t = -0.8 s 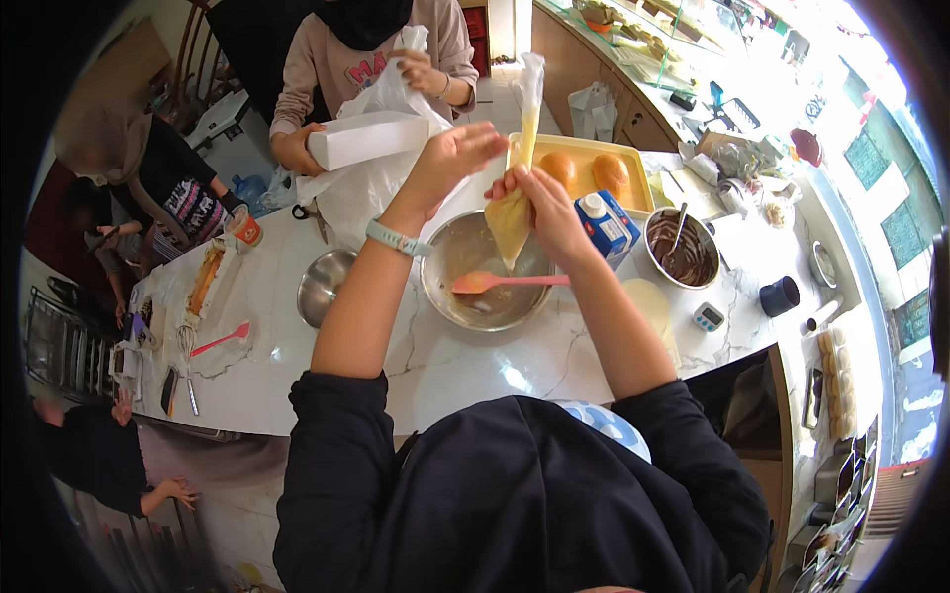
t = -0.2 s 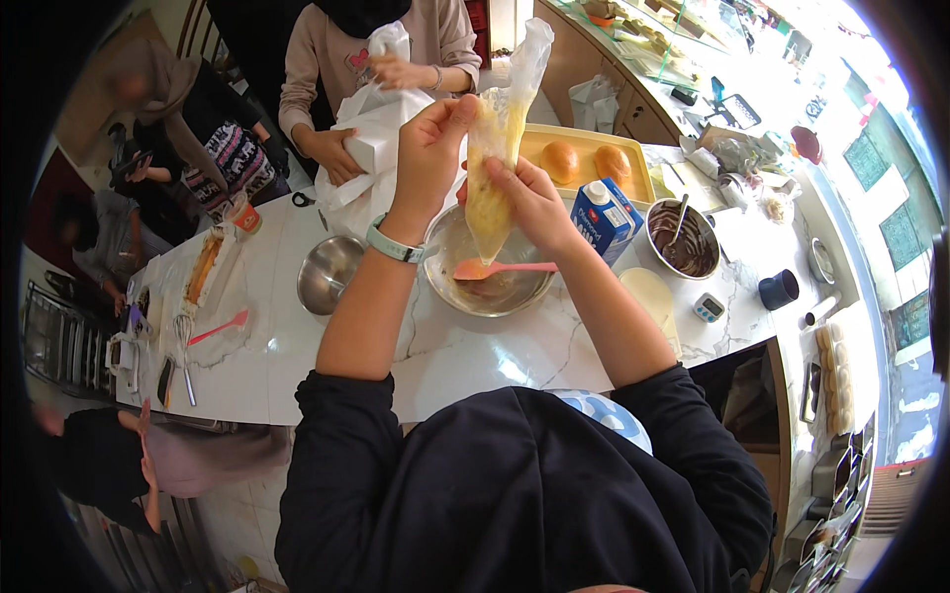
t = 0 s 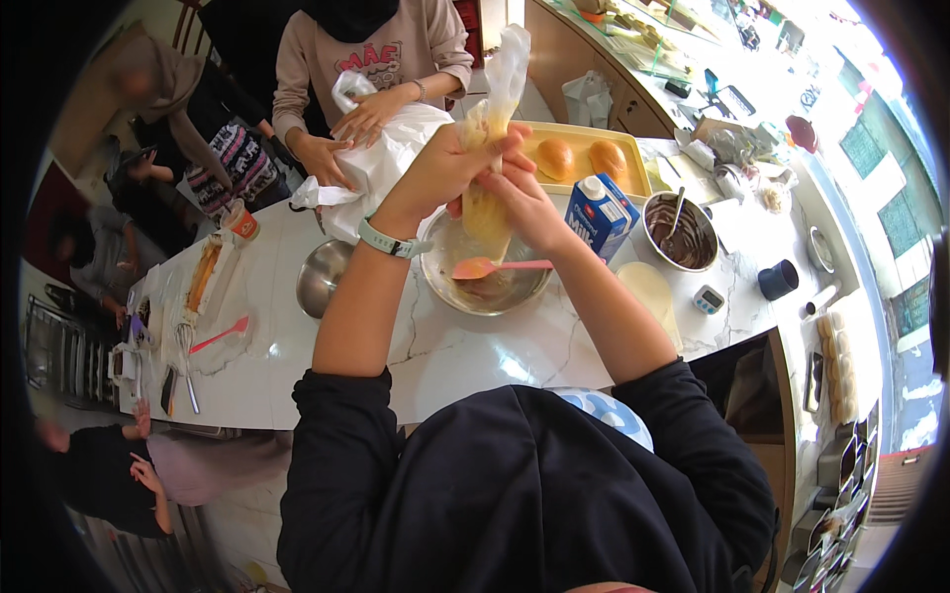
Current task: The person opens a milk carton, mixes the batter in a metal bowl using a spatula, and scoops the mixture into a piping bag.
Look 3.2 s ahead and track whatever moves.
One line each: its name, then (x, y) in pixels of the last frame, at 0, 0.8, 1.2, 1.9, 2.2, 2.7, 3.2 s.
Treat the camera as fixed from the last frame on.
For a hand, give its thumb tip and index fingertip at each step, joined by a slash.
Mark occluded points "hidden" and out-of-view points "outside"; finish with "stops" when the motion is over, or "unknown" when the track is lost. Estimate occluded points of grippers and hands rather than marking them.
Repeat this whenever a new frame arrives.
piping bag with yellow filling: (485, 205) (443, 158) (452, 222) (474, 220) (532, 247) (523, 315) (523, 315)
left hand: (501, 123)/(517, 139) (433, 125)/(450, 117) (476, 124)/(483, 156) (522, 106)/(497, 123) (558, 193)/(540, 124) (382, 264)/(379, 254) (309, 378)/(291, 356)
right hand: (483, 164)/(457, 182) (470, 151)/(464, 165) (461, 203)/(445, 208) (479, 171)/(469, 191) (586, 201)/(566, 221) (574, 331)/(565, 331) (752, 382)/(749, 340)

